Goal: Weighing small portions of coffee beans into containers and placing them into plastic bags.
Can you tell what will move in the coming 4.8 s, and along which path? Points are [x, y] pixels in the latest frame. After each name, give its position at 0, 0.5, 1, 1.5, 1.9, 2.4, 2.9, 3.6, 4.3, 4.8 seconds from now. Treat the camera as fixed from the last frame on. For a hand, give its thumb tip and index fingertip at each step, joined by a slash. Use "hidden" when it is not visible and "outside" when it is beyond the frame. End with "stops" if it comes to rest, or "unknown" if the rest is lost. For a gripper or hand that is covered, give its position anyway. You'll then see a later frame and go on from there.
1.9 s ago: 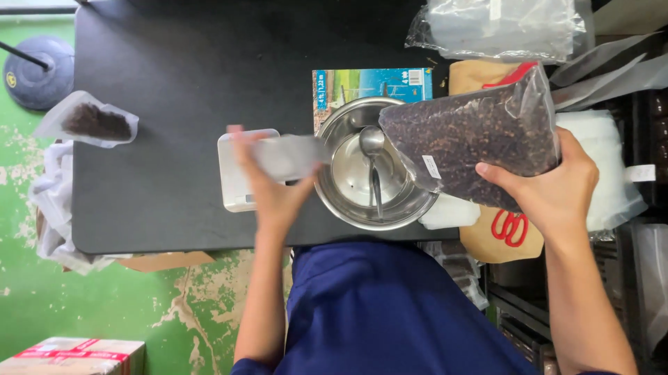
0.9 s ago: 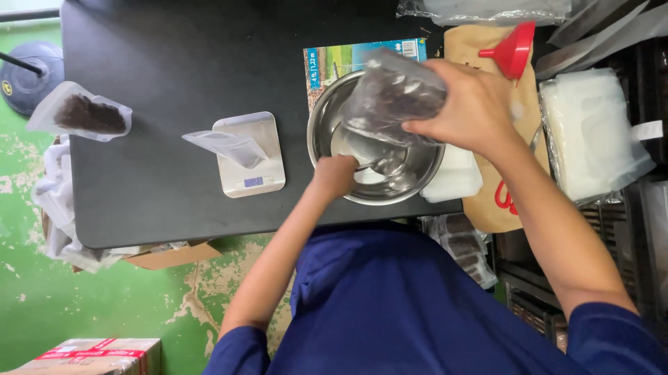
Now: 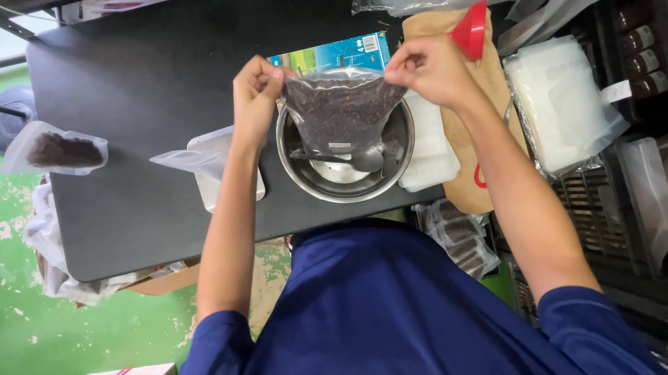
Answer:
large clear bag of dark beans: [342, 112] [352, 163] [346, 162] [337, 147] [358, 119] [328, 112] [324, 112] [330, 108] [329, 128] [351, 124]
red-handled scissors: [480, 175] [500, 150] [502, 154] [500, 178] [469, 166] [456, 152] [451, 153] [429, 141] [348, 82] [492, 145]
left hand: [281, 74]/[278, 82] [347, 182]/[347, 178] [355, 214]/[359, 210] [338, 173]/[345, 171] [351, 95]/[350, 103] [413, 123]/[408, 127] [410, 129]/[408, 138] [423, 117]/[419, 122] [272, 43]/[292, 30] [282, 75]/[305, 102]
right hand: [390, 71]/[394, 65] [484, 179]/[503, 175] [485, 177]/[504, 177] [501, 200]/[514, 189] [473, 216]/[495, 169] [451, 190]/[479, 152] [444, 191]/[476, 156] [424, 162]/[447, 133] [337, 104]/[365, 87] [473, 153]/[489, 161]

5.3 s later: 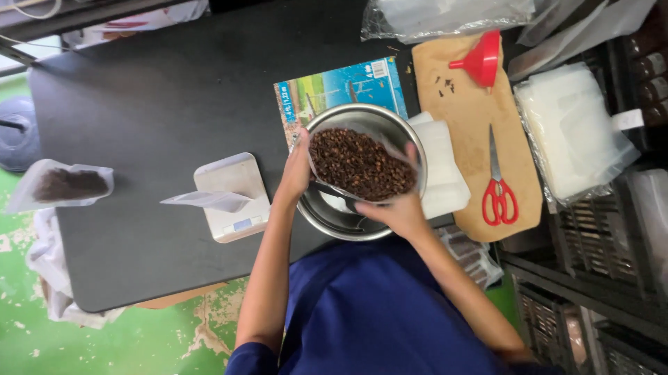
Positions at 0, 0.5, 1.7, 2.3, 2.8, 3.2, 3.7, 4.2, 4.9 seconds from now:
large clear bag of dark beans: [361, 165] [367, 149] [366, 125] [367, 120] [367, 120] [365, 123] [364, 152] [356, 164] [345, 167]
long metal spoon: [341, 190] [341, 190] [341, 190] [341, 190] [315, 180] [456, 148] [412, 122] [403, 177] [398, 160]
left hand: [308, 124]/[319, 134] [304, 127]/[323, 128] [305, 104]/[322, 114] [299, 121]/[320, 90] [269, 189]/[265, 171] [326, 142]/[298, 121] [306, 153]/[329, 140] [305, 172]/[305, 121] [305, 166]/[302, 123]
right hand: [363, 209]/[422, 144] [364, 192]/[404, 119] [389, 154]/[429, 88] [476, 83]/[457, 80] [323, 192]/[317, 178] [433, 140]/[431, 145] [441, 117]/[430, 118] [448, 170]/[429, 170] [448, 141]/[434, 144]

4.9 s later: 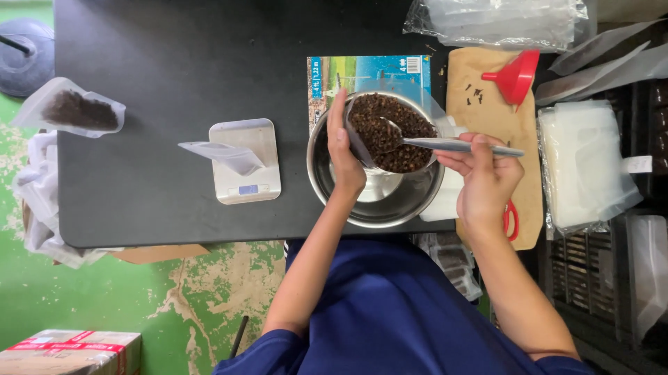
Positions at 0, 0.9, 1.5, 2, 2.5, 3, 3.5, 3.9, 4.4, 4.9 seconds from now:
large clear bag of dark beans: [388, 133] [415, 133] stops
small translucent zip pouch: [224, 155] [224, 151] [352, 128] [352, 156] [364, 154] [356, 140] [358, 152] [358, 155] [374, 163] [357, 146]
long metal spoon: [433, 144] [454, 143] [501, 110] [456, 121] [445, 130] [492, 122] [482, 155] [467, 130] [440, 149] [489, 133]
left hand: [337, 132]/[341, 91] [255, 151]/[192, 140] [383, 160]/[351, 90] [377, 185]/[348, 125] [392, 186]/[354, 121] [376, 159]/[344, 108] [390, 176]/[345, 122] [401, 178]/[341, 131] [409, 196]/[355, 137] [378, 167]/[339, 117]
right hand: [481, 138]/[466, 139] [505, 137]/[487, 141] [566, 92]/[544, 97] [462, 130]/[454, 129] [486, 120]/[469, 126] [561, 120]/[534, 123] [496, 164]/[487, 160] [476, 139]/[465, 138] [482, 145]/[464, 145] [550, 143]/[529, 144]

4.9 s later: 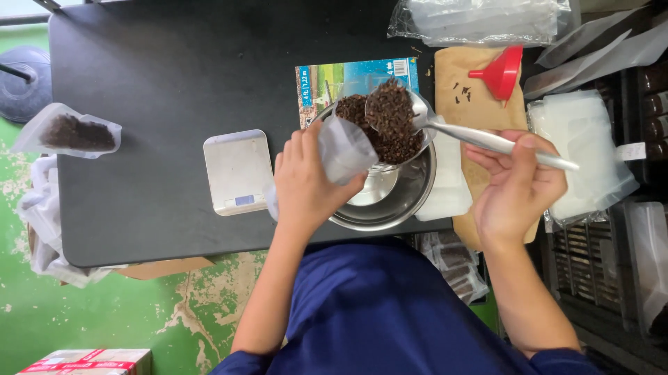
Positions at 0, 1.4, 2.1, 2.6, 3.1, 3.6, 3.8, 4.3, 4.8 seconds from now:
large clear bag of dark beans: [388, 135] [364, 149] [364, 141] [370, 140] [384, 141] stops
small translucent zip pouch: [339, 154] [212, 165] [212, 165] [212, 165] [212, 165] [223, 153] [280, 148] [351, 136] [336, 155]
long metal spoon: [464, 133] [431, 159] [433, 131] [412, 149] [431, 135] [446, 137] [454, 135] [457, 139] [429, 138]
left hand: [363, 172]/[320, 126] [371, 191]/[310, 129] [376, 178]/[319, 110] [388, 184]/[324, 114] [345, 179]/[279, 145] [254, 153]/[191, 135] [309, 162]/[251, 117] [380, 158]/[325, 97] [367, 176]/[315, 118]
right hand: [524, 140]/[506, 142] [459, 173]/[450, 170] [466, 125]/[444, 125] [427, 141]/[411, 139] [463, 129]/[446, 128] [482, 133]/[467, 132] [491, 135]/[475, 132] [479, 167]/[466, 154] [464, 133]/[444, 132]

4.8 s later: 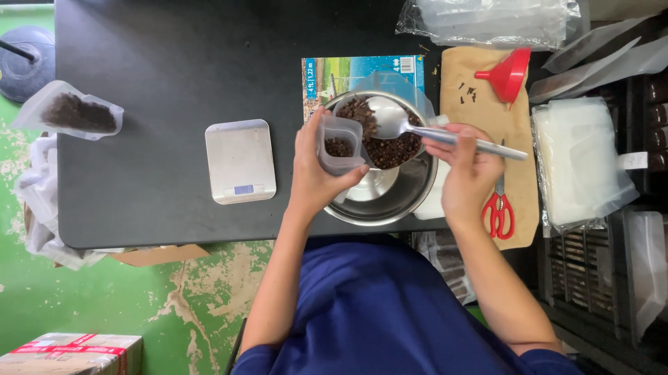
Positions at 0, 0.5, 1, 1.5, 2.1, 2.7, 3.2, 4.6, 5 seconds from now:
large clear bag of dark beans: [392, 138] [392, 138] [392, 138] [381, 129] [373, 134] stops
small translucent zip pouch: [339, 145] [338, 133] [213, 147] [214, 147] [214, 147] [219, 145] [245, 165] [208, 151] [208, 154]
long metal spoon: [433, 133] [453, 149] [456, 152] [419, 169] [449, 153] [285, 160] [312, 167] [452, 193] [434, 201]
left hand: [369, 168]/[320, 107] [359, 153]/[303, 94] [243, 145]/[165, 140] [402, 176]/[331, 131] [373, 196]/[308, 154] [253, 149]/[186, 122] [270, 186]/[216, 125] [203, 187]/[124, 164] [232, 170]/[156, 133]
right hand: [469, 129]/[449, 128] [484, 189]/[468, 170] [486, 167]/[473, 157] [442, 169]/[429, 165] [484, 154]/[467, 156] [294, 202]/[284, 196] [317, 154]/[301, 158] [493, 231]/[488, 218] [480, 237]/[469, 229]

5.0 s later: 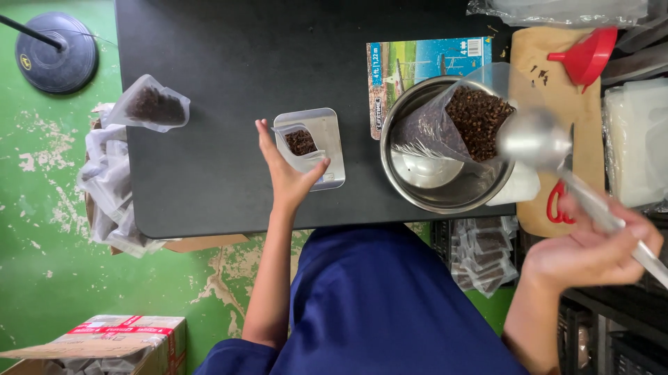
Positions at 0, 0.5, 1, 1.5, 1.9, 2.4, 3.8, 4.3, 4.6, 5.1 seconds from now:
small translucent zip pouch: [301, 144] [300, 146] [387, 204] [408, 216] [397, 206] [365, 213] [178, 130] stops
long metal spoon: [579, 191] [479, 185] [432, 163] stops
small translucent zip pouch: hidden hidden hidden hidden hidden hidden [573, 133] [375, 164] [351, 206] [338, 205]
left hand: [327, 159]/[257, 124] [316, 164]/[298, 132] [385, 219]/[384, 192] [406, 227]/[409, 200] [392, 205]/[392, 202] [361, 216]/[360, 216] [329, 163]/[310, 132] [388, 219]/[399, 210] [360, 225]/[354, 228] [357, 214]/[347, 223]
right hand: [642, 226]/[615, 217] [499, 190]/[500, 187] [394, 224]/[399, 188] [418, 228]/[416, 203] [407, 212]/[410, 213] [368, 212]/[373, 214] [556, 168]/[553, 171] [423, 202]/[423, 197] [347, 247]/[353, 219] [363, 205]/[376, 222]

